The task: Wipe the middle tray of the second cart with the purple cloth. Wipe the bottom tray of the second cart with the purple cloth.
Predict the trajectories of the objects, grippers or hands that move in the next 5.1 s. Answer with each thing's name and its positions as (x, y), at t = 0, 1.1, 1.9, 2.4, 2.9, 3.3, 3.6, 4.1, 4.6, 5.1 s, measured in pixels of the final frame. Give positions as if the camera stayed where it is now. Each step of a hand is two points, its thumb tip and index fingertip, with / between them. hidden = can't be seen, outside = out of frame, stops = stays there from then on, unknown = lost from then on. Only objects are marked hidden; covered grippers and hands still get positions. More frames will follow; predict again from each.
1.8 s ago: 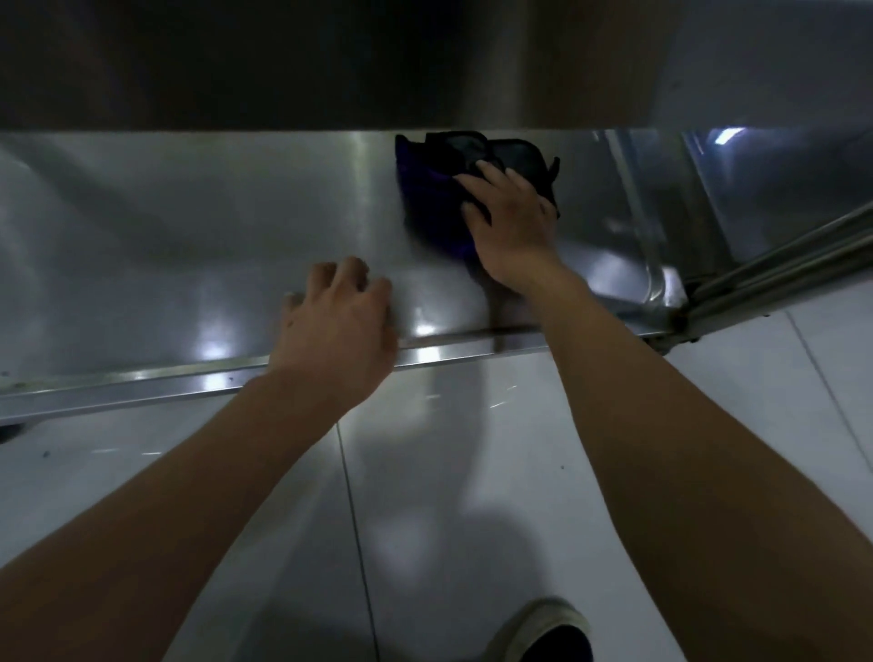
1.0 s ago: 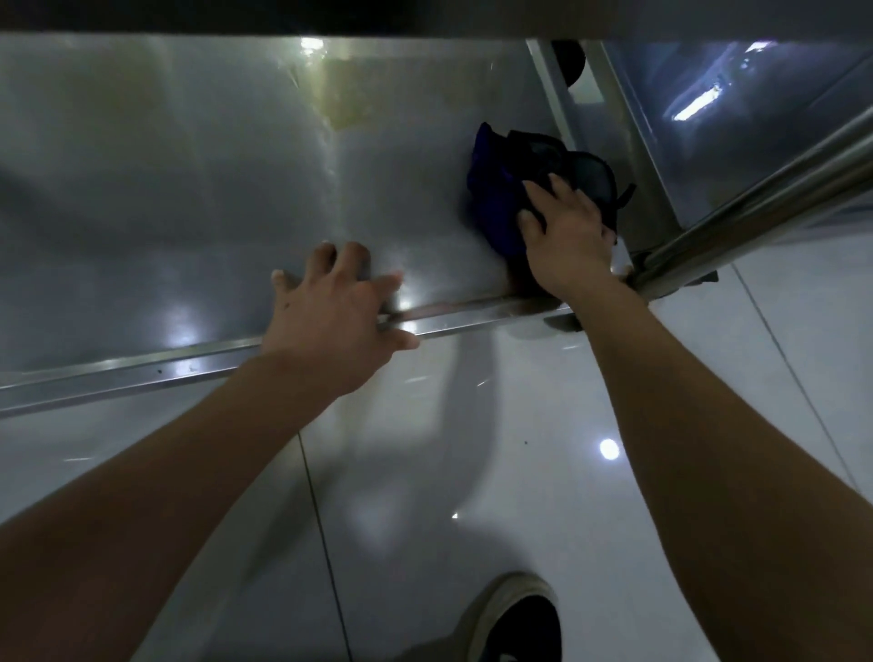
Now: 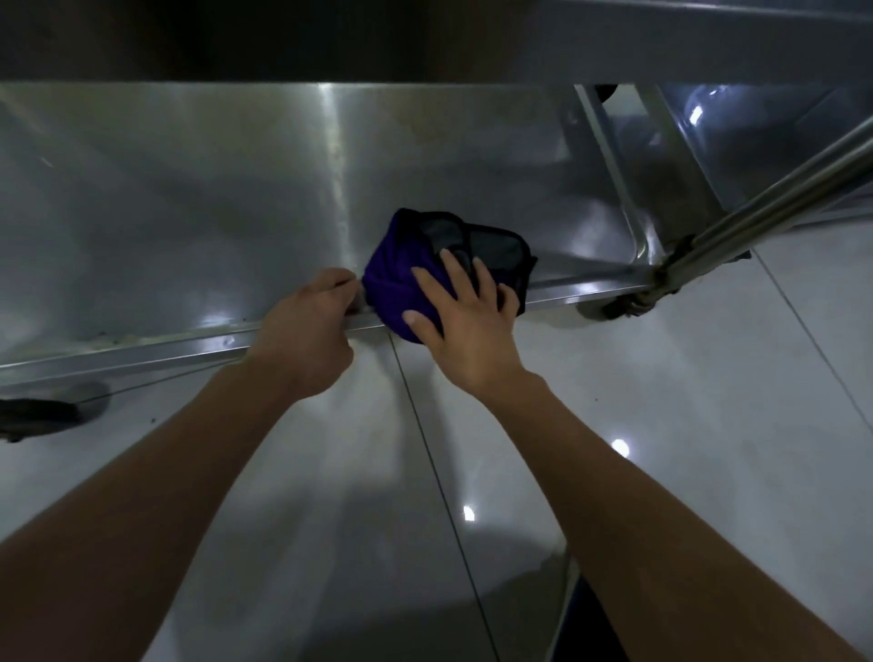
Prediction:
purple cloth: (443, 270) (301, 365) hidden hidden hidden hidden hidden hidden hidden hidden
left hand: (331, 335)/(358, 304) (134, 349)/(174, 325) unknown
right hand: (413, 309)/(420, 268) (360, 384)/(299, 332) unknown

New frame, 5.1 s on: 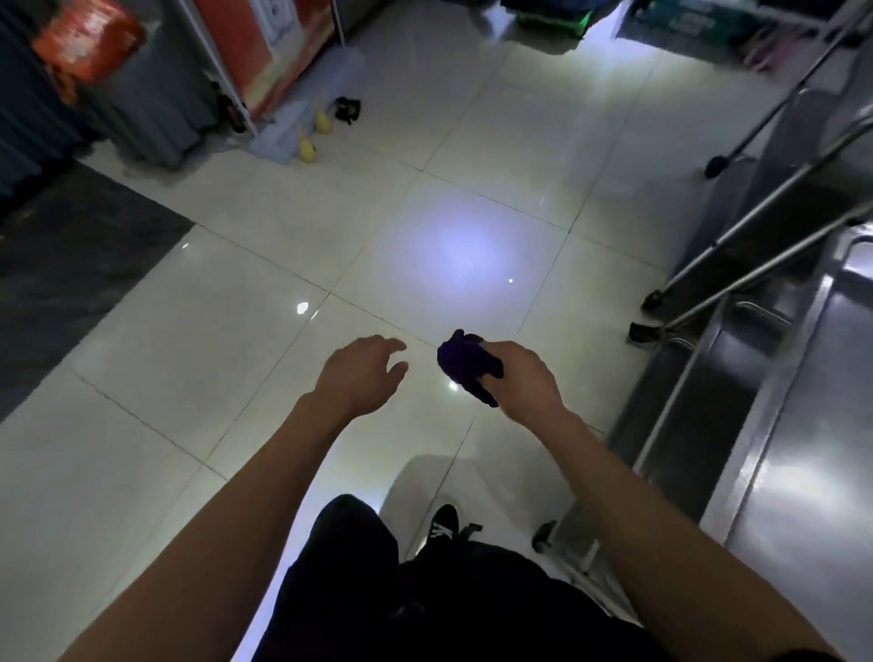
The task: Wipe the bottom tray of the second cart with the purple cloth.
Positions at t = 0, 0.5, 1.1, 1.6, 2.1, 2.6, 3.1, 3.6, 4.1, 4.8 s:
purple cloth: (468, 363) (554, 270) (641, 272) (644, 264) (618, 270) (635, 308) (634, 342) (654, 362) (691, 374) (664, 373)
left hand: (403, 360)/(402, 343) (499, 234)/(506, 228) (632, 217)/(640, 221) (653, 213)/(655, 225) (631, 226)/(638, 240) (653, 274)/(658, 286) (643, 311)/(645, 320) (647, 340)/(660, 350) stops
right hand: (489, 372)/(480, 369) (563, 286)/(559, 283) (636, 286)/(637, 282) (634, 269)/(651, 273) (607, 273)/(616, 271) (624, 310)/(635, 312) (627, 344)/(629, 344) (649, 363)/(659, 367) (683, 374)/(698, 383) (658, 365)/(672, 369)

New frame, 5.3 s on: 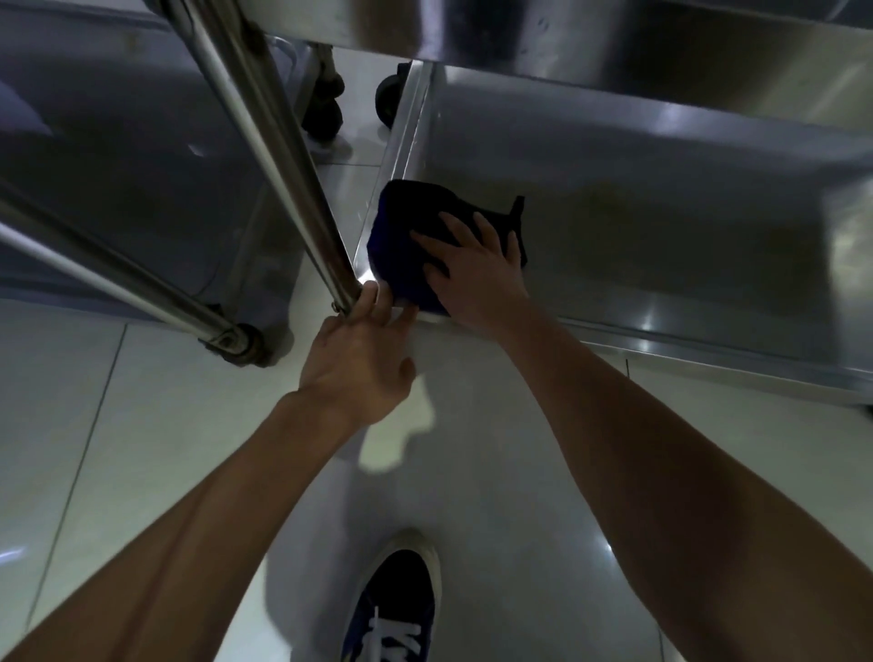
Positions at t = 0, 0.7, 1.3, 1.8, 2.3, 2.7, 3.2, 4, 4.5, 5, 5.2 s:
purple cloth: (439, 246) (658, 295) (766, 312) (575, 257) (434, 217) (547, 233) (756, 294) (676, 231) (479, 175) (482, 181) (570, 197)
left hand: (412, 356)/(411, 292) (570, 373)/(569, 330) (599, 392)/(603, 328) (444, 359)/(450, 304) (438, 358)/(444, 289) (450, 359)/(443, 299) (595, 362)/(583, 333) (495, 299)/(485, 281) (455, 298)/(471, 268) (462, 309)/(476, 273) (461, 310)/(480, 276)
right hand: (428, 263)/(413, 228) (640, 313)/(633, 275) (750, 339)/(742, 295) (558, 279)/(553, 242) (421, 229)/(410, 196) (539, 251)/(535, 219) (743, 314)/(744, 281) (656, 254)/(657, 217) (467, 197)/(457, 164) (477, 198)/(467, 168) (562, 213)/(558, 182)

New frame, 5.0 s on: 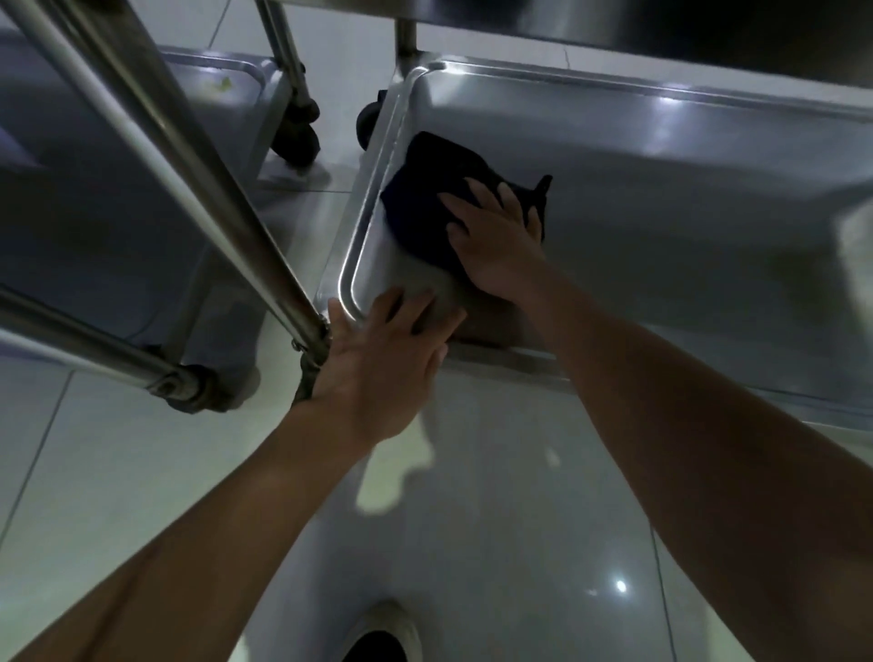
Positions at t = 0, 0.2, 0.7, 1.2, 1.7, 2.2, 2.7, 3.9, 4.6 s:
purple cloth: (457, 205) (553, 220) (713, 325) (855, 354) outside outside outside outside outside
left hand: (436, 346)/(452, 305) (435, 347)/(456, 309) (640, 448)/(631, 379) (795, 460)/(792, 396) (849, 472)/(847, 410) (839, 513)/(848, 435) (694, 396)/(675, 360) outside outside
right hand: (451, 223)/(441, 192) (545, 238)/(539, 205) (710, 356)/(697, 315) (854, 387)/(834, 344) outside outside outside outside outside

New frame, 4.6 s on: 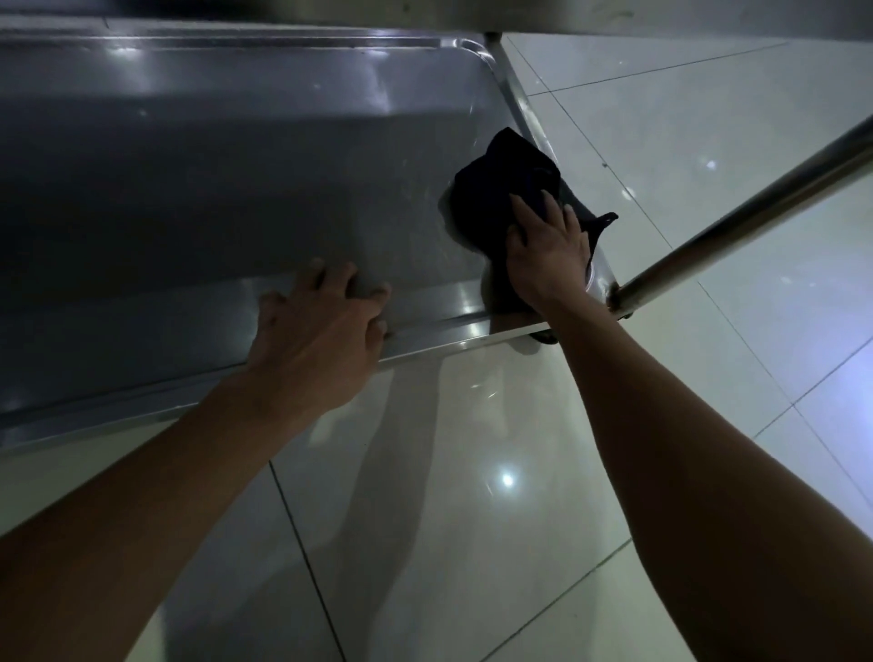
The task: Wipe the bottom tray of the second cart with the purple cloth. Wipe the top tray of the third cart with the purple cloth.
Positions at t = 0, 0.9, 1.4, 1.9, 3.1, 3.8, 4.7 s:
purple cloth: (521, 207) (132, 202) (335, 182) (497, 143) (322, 326) hidden hidden
left hand: (380, 319)/(382, 287) (129, 349)/(125, 297) (344, 337)/(346, 298) (432, 347)/(402, 282) (114, 539)/(128, 460) unknown
right hand: (516, 226)/(516, 193) (139, 232)/(121, 196) (349, 207)/(336, 174) (505, 168)/(500, 142) (325, 389)/(327, 337) unknown

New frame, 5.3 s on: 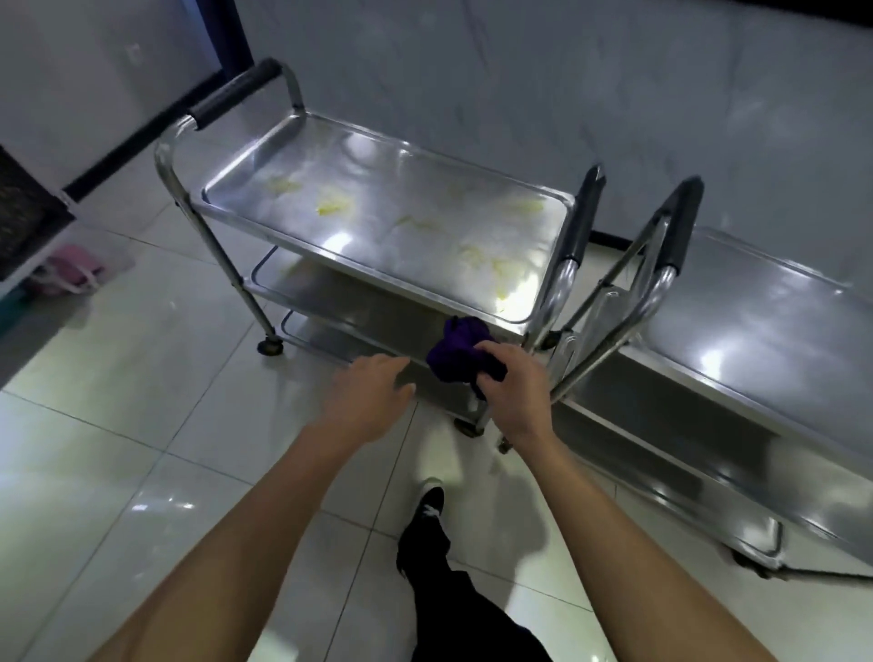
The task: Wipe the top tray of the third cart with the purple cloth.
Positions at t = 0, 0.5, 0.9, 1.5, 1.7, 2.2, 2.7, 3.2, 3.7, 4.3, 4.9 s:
purple cloth: (464, 354) (423, 252) (399, 219) (395, 241) (397, 241) (395, 239) (458, 264) (533, 297) (497, 278) (393, 211) (451, 230)
left hand: (411, 382)/(406, 352) (384, 272)/(381, 257) (362, 236)/(365, 237) (358, 230)/(363, 235) (350, 245)/(354, 252) (349, 247)/(351, 251) (411, 263)/(416, 265) (454, 292)/(452, 296) (413, 261)/(420, 258) (341, 230)/(346, 236) (389, 222)/(386, 231)
right hand: (481, 378)/(475, 346) (436, 272)/(431, 249) (401, 230)/(412, 219) (378, 254)/(390, 237) (380, 248)/(395, 235) (373, 251)/(381, 232) (443, 268)/(454, 254) (518, 300)/(532, 285) (478, 277)/(496, 264) (374, 215)/(383, 203) (441, 233)/(451, 221)

